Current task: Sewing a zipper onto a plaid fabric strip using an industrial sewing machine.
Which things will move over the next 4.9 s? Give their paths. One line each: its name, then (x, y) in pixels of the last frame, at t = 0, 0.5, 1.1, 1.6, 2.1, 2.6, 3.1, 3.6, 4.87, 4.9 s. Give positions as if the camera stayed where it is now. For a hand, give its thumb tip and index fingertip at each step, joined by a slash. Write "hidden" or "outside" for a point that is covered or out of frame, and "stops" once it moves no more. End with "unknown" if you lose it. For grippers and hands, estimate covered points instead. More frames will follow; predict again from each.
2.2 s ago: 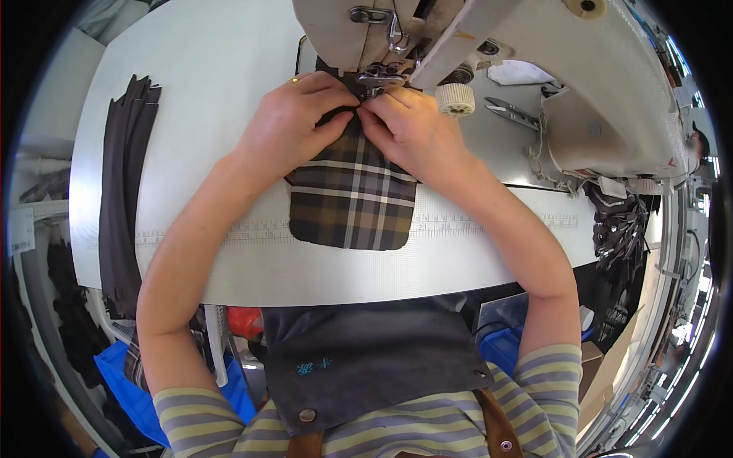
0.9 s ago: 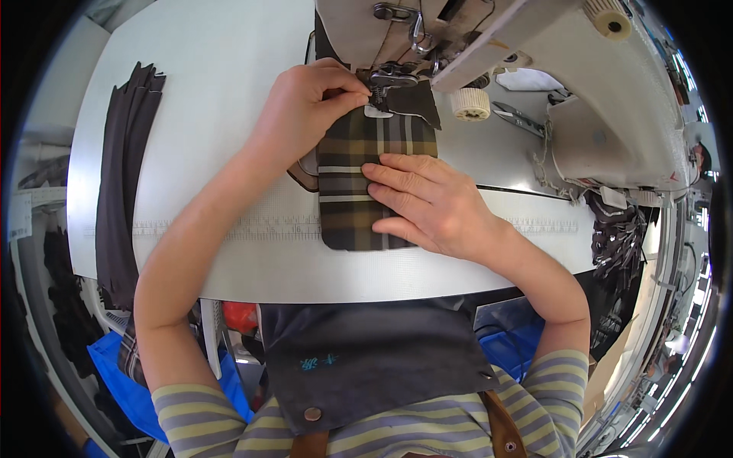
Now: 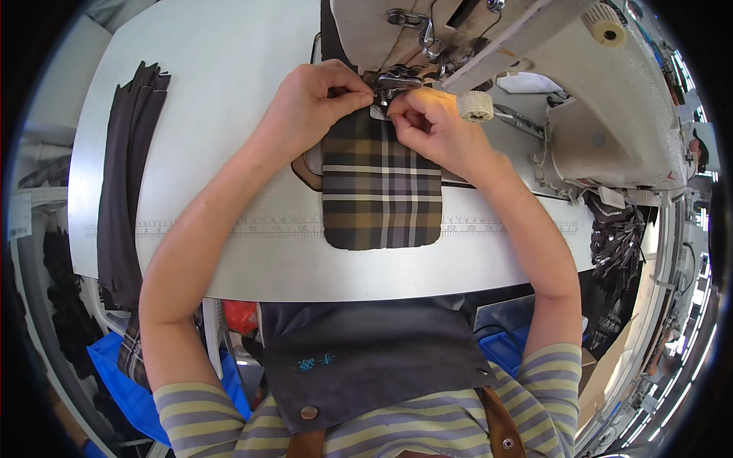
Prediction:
plaid panel with dark lining and sewn zipper: (380, 166) (379, 161) (368, 167) (369, 166) (373, 165) (372, 159) (372, 154) (376, 149) (285, 206) (285, 206)
metal thread snips: (520, 121) (520, 121) (520, 121) (520, 121) (520, 121) (520, 121) (520, 121) (520, 121) (419, 221) (417, 221)
left hand: (364, 98)/(364, 95) (362, 98)/(362, 97) (360, 102)/(364, 98) (353, 110)/(361, 103) (346, 116)/(363, 110) (341, 107)/(361, 100) (338, 103)/(362, 98) (333, 99)/(353, 88) (301, 291)/(305, 289) (302, 290)/(305, 289)
right hand: (396, 121)/(398, 115) (470, 182)/(480, 175) (354, 207)/(355, 133) (409, 150)/(388, 125) (417, 143)/(382, 118) (411, 131)/(379, 111) (409, 127)/(381, 107) (430, 134)/(417, 108) (402, 219)/(413, 196) (399, 223)/(412, 199)

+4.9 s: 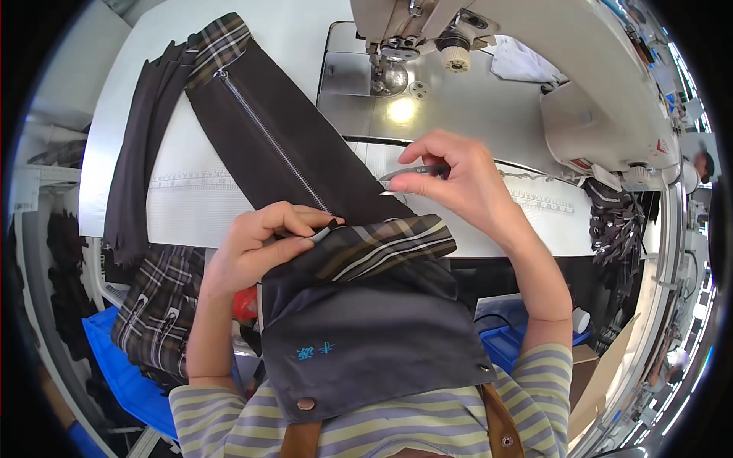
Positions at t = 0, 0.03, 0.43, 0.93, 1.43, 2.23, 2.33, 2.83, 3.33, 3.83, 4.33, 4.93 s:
plaid panel with dark lining and sewn zipper: (295, 160) (295, 160) (289, 158) (284, 157) (283, 165) (133, 409) (147, 398) stops
metal thread snips: (417, 174) (415, 174) (383, 170) (400, 148) (457, 113) (508, 114) stops
plaid fabric strip with open slot: hidden hidden hidden hidden hidden (136, 319) (136, 319) (142, 316) (157, 312) (165, 293) (126, 373) (109, 371)
left hand: (303, 243)/(307, 240) (304, 242)/(307, 239) (304, 239)/(308, 238) (304, 246)/(306, 245) (239, 197)/(237, 192) (118, 412)/(109, 414) (119, 374)/(105, 374) (178, 259)/(173, 256) (225, 227)/(222, 223) (152, 257)/(150, 256) (129, 292)/(125, 287) (134, 274)/(130, 268)
right hand: (402, 179)/(413, 161) (399, 182)/(412, 164) (387, 185)/(386, 153) (387, 162)/(379, 134) (450, 125)/(455, 108) (503, 95)/(503, 78) (508, 96)/(508, 78) (517, 103)/(515, 90) (517, 103)/(515, 91) (515, 102)/(513, 90) (237, 293)/(213, 260) (154, 264)/(162, 263)

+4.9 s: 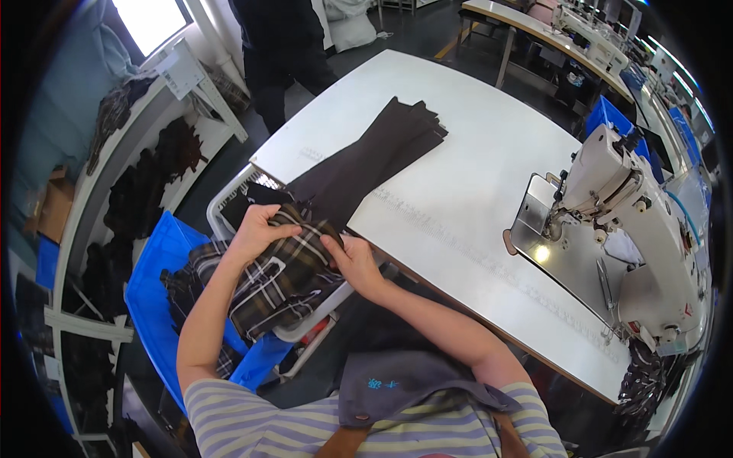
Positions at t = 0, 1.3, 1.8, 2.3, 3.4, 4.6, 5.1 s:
plaid fabric strip with open slot: (278, 269) (460, 251) (523, 260) (510, 249) (537, 267) (529, 274) (529, 274)
right hand: (325, 238)/(325, 243) (514, 191)/(509, 201) (524, 299)/(533, 273) (527, 284)/(525, 262) (568, 254)/(573, 253) (643, 366)/(646, 361) (613, 364)/(619, 360)

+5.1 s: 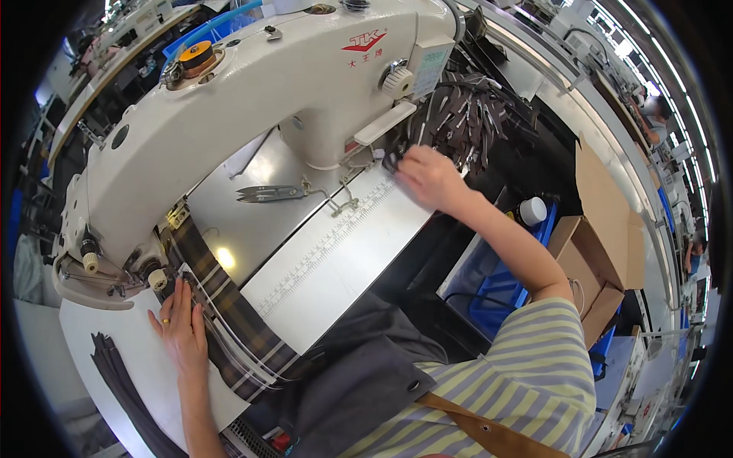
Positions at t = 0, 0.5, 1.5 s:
dark brown zipper: (401, 157) (421, 148) (266, 333)
left hand: (193, 307)/(183, 284) (202, 312)/(190, 284) (298, 409)/(268, 376)
right hand: (406, 171)/(404, 162) (441, 124)/(428, 112) (248, 308)/(225, 314)

